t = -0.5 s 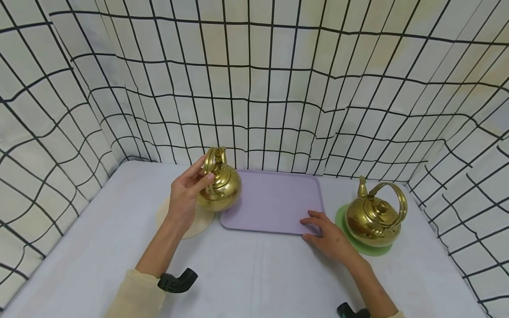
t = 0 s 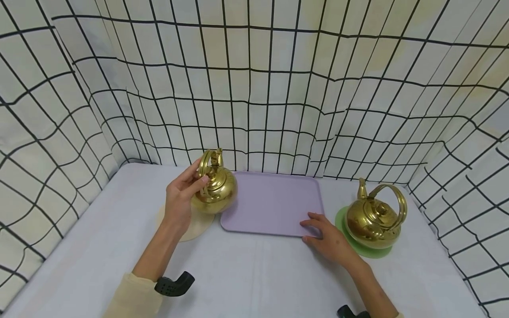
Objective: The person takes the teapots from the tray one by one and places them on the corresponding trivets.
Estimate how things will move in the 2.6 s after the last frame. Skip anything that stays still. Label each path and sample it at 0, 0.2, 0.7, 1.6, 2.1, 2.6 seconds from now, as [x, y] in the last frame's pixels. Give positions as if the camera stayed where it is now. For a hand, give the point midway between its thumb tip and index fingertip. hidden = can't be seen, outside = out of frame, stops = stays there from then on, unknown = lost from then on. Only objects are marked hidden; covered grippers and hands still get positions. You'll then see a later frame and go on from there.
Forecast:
small gold teapot: [215, 187] [213, 188] [209, 189] [196, 195] [190, 199] [187, 203]
left hand: [196, 167] [193, 168] [188, 170] [172, 175] [166, 178] [162, 180]

